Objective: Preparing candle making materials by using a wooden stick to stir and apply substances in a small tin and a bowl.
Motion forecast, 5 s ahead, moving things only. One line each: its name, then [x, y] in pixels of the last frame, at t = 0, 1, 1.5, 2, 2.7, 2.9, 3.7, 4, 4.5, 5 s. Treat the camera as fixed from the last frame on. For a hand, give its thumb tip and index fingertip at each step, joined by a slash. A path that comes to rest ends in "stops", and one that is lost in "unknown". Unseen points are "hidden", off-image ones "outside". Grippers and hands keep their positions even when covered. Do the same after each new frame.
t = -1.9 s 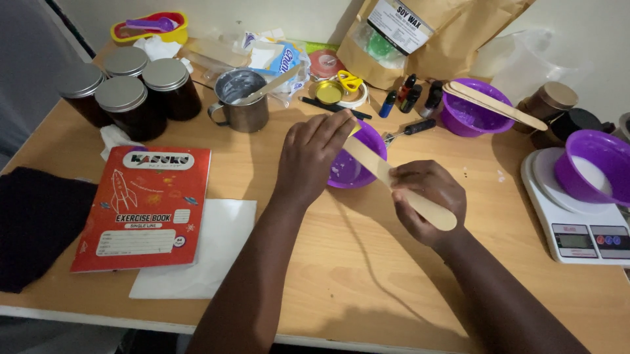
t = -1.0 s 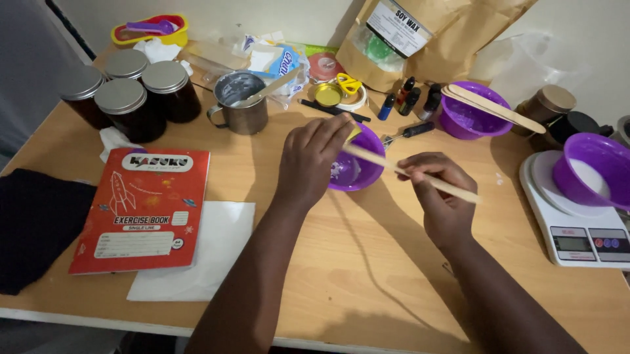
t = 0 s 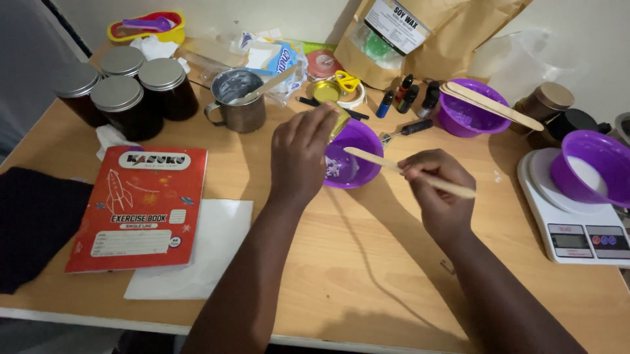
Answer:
wide wooden stirring stick: [409, 172] [442, 181] [425, 191] [421, 193] [426, 188] [427, 188] [429, 188] [451, 179] stops
small gold tin of white wax: [339, 124] [394, 241] stops
flat white paper napkin: [198, 252] [198, 252] [198, 252] [231, 259] [238, 257] [238, 257] [197, 188] [318, 245] [327, 242] [321, 248]
red exercise book: [141, 207] [141, 207] [141, 207] [141, 207] [188, 215] [193, 216] stops
left hand: [329, 134]/[337, 113] [374, 268]/[390, 218] [369, 264]/[368, 227] [312, 270]/[256, 233] [195, 239]/[158, 198] [270, 306]/[259, 247] [191, 223]/[206, 187] [369, 261]/[353, 227] [415, 281]/[374, 183] [387, 280]/[384, 241]
right hand: [410, 168]/[408, 173] [441, 149]/[444, 159] [412, 159]/[419, 171] [411, 161]/[415, 169] [416, 157]/[424, 171] [418, 157]/[425, 169] [421, 155]/[429, 168] [449, 145]/[456, 156] stops

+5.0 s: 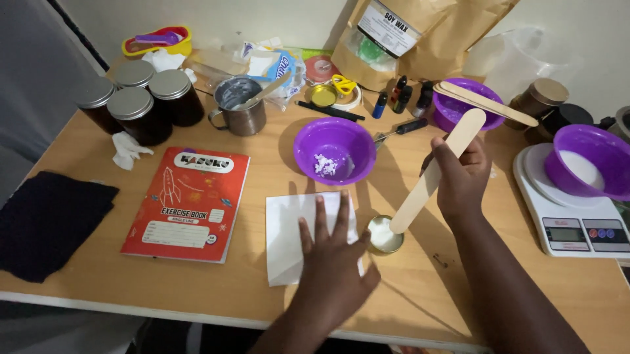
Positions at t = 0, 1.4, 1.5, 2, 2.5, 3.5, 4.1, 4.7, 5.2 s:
wide wooden stirring stick: [438, 172] [440, 168] [437, 163] [420, 166] [447, 155] [424, 165] [433, 165] [434, 182] [427, 179]
small gold tin of white wax: [385, 235] [395, 230] [378, 228] [315, 234] [386, 216] [373, 215] [381, 221] stops
flat white paper napkin: [311, 238] [312, 251] [312, 251] [312, 251] [384, 234] [373, 235] stops
left hand: [375, 268]/[373, 233] [397, 252]/[376, 191] [388, 249]/[362, 189] [339, 277]/[289, 218] [394, 258]/[364, 189] [370, 240]/[368, 203] [383, 248]/[377, 208] stops
right hand: [435, 140]/[443, 151] [442, 134]/[449, 142] [449, 131]/[449, 134] [436, 134]/[432, 142] [463, 125]/[460, 135] [447, 136]/[439, 131] [457, 132]/[444, 132] [451, 160]/[436, 167] [445, 153]/[428, 158]

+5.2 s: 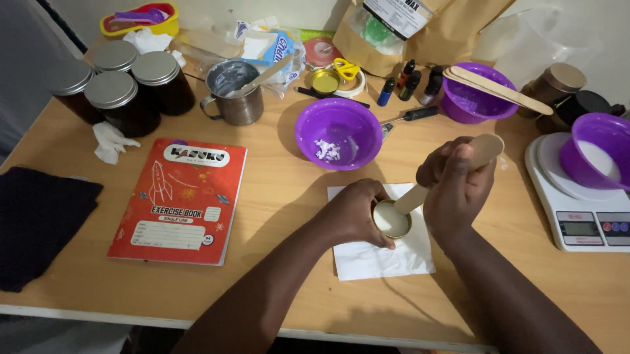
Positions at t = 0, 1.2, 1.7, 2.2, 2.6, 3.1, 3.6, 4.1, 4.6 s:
wide wooden stirring stick: [448, 175] [442, 169] [436, 174] [428, 180] [468, 173] [449, 182] [454, 168] [434, 175] [435, 167]
right hand: [469, 147]/[448, 152] [470, 131]/[462, 136] [462, 135]/[454, 139] [454, 140]/[448, 145] [494, 138]/[484, 151] [471, 159]/[450, 161] [484, 133]/[471, 140] [465, 138]/[455, 144] [462, 129]/[440, 133]

